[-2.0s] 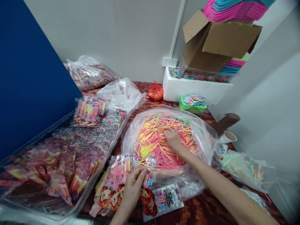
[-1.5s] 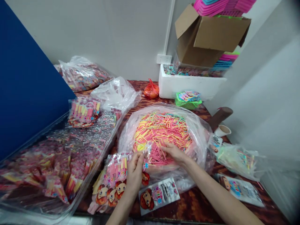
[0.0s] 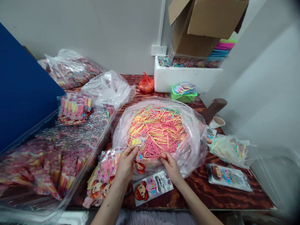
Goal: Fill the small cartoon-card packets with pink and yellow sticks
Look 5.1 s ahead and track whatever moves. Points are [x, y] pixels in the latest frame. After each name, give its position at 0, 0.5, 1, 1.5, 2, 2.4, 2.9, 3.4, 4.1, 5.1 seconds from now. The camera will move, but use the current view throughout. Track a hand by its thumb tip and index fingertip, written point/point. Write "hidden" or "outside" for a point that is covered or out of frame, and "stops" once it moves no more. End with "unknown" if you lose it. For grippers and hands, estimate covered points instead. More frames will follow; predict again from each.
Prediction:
cartoon-card packet: [139, 157] [135, 158] [137, 161] [139, 165] [137, 166] [138, 170] [139, 167] [142, 166] [140, 167] [117, 175]
stack of filled cartoon packets: [106, 173] [106, 173] [106, 173] [106, 173] [106, 173] [106, 173] [106, 173] [106, 173] [106, 173] [113, 177]
small bunch of pink and yellow sticks: [164, 156] [163, 156] [162, 130] [158, 141] [159, 150] [158, 152] [158, 155] [155, 137] [142, 153] hidden
left hand: [139, 148]/[139, 147] [136, 149]/[137, 154] [136, 153]/[138, 154] [139, 156]/[140, 155] [136, 155]/[134, 155] [137, 159]/[139, 156] [136, 159]/[137, 157] [141, 158]/[145, 156] [138, 159]/[141, 155] [110, 173]/[96, 163]
right hand: [161, 158]/[160, 159] [162, 157]/[159, 159] [162, 132]/[160, 134] [159, 139]/[156, 138] [156, 151]/[153, 152] [155, 154]/[152, 154] [155, 157]/[152, 157] [158, 134]/[158, 133] [147, 148]/[144, 142] [127, 156]/[128, 146]

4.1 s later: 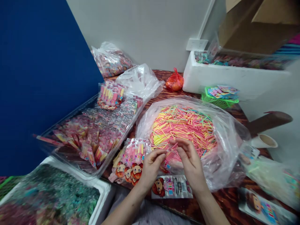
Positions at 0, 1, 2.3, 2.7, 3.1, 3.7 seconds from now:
cartoon-card packet: [166, 164] [139, 163] hidden hidden hidden hidden
stack of filled cartoon packets: [132, 160] [135, 163] [140, 168] [138, 165] [143, 161] [141, 154]
left hand: [164, 155]/[167, 152] [133, 159]/[122, 146] [139, 171]/[136, 152] [139, 174]/[136, 153] [142, 164]/[137, 147] [144, 160]/[141, 146]
right hand: [179, 148]/[175, 141] [150, 149]/[151, 139] [147, 170]/[147, 154] [143, 171]/[143, 154] [144, 169]/[145, 149] [144, 162]/[143, 143]

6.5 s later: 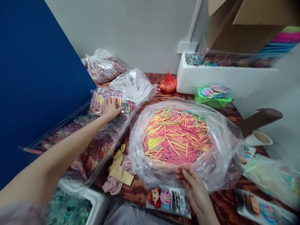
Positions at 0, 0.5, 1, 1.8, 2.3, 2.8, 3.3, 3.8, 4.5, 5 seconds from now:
stack of empty cartoon packets: [169, 200] [169, 200] [169, 200] [170, 195] [170, 197] [170, 194] stops
cartoon-card packet: hidden hidden hidden hidden hidden [163, 186] [156, 181] [155, 179] [156, 179] [162, 174]
small bunch of pink and yellow sticks: hidden hidden hidden hidden hidden hidden hidden hidden [184, 133] [188, 140]
left hand: [122, 109]/[116, 101] [130, 131]/[131, 125] [123, 170]/[126, 166] [163, 179]/[163, 184] [162, 177]/[169, 172] [164, 172]/[164, 180] [158, 166]/[161, 172] [155, 166]/[157, 171] [157, 167]/[159, 171] [161, 163]/[164, 166]
right hand: [182, 171]/[180, 170] [192, 176]/[189, 174] [194, 179]/[192, 177] [194, 183]/[191, 180] [180, 181]/[178, 169] [174, 170]/[177, 181] [175, 139]/[173, 140] [173, 134]/[171, 133] [182, 135]/[180, 137] [186, 139]/[185, 140]

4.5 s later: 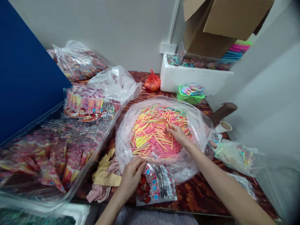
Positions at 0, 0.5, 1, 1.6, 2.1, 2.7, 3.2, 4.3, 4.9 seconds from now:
cartoon-card packet: [146, 174] [151, 168] [173, 163] [144, 160] [142, 160] [143, 159] [145, 160] [145, 167] [134, 173]
small bunch of pink and yellow sticks: [170, 128] [173, 134] [173, 142] [174, 153] [173, 153] [172, 154] [172, 155] [151, 151] [135, 163]
left hand: [146, 163]/[148, 166] [150, 158]/[152, 160] [170, 156]/[176, 157] [143, 153]/[142, 153] [141, 155]/[141, 155] [143, 155]/[142, 154] [143, 155]/[144, 152] [142, 162]/[146, 158] [133, 165]/[135, 159]

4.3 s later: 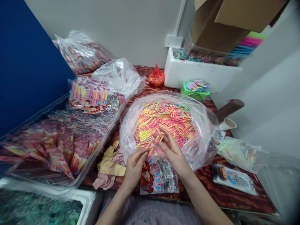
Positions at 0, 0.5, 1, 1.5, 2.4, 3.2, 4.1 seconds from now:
cartoon-card packet: [149, 158] [139, 162] [125, 154] [123, 154] [123, 160] [127, 157] [126, 156]
small bunch of pink and yellow sticks: [157, 142] [141, 154] hidden hidden hidden hidden hidden
small bunch of pink and yellow sticks: hidden hidden hidden hidden [172, 118] [167, 140] hidden
left hand: [147, 153]/[151, 150] [138, 156]/[139, 151] [126, 144]/[126, 142] [125, 144]/[123, 140] [122, 143]/[124, 147] [127, 138]/[126, 143] [173, 155]/[175, 140]
right hand: [160, 142]/[158, 133] [141, 150]/[138, 150] [163, 122]/[160, 122] [164, 119]/[163, 120] [171, 121]/[171, 123] [166, 137]/[165, 139] [165, 146]/[163, 145]

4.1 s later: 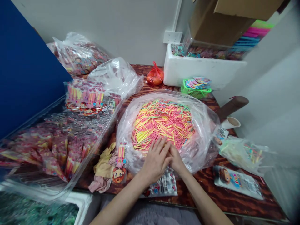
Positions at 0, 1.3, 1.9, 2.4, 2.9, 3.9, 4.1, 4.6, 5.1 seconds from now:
cartoon-card packet: hidden [141, 160] [138, 165] [135, 168] [139, 170] [139, 174] [139, 175] [139, 172] [132, 169]
small bunch of pink and yellow sticks: hidden [169, 149] [167, 149] [168, 149] [168, 144] [153, 148] [153, 149] [147, 154] [136, 159]
left hand: [170, 158]/[172, 141] [140, 151]/[138, 159] [139, 156]/[138, 160] [137, 158]/[136, 163] [140, 160]/[141, 163] [140, 161]/[145, 165] [140, 162]/[143, 168] [140, 162]/[145, 159] [132, 158]/[136, 154]
right hand: [162, 148]/[160, 146] [165, 149]/[163, 150] [164, 150]/[162, 150] [164, 149]/[162, 148] [167, 142]/[166, 141] [151, 143]/[151, 144] [152, 144]/[152, 145] [144, 155]/[141, 153] [141, 155]/[136, 151]

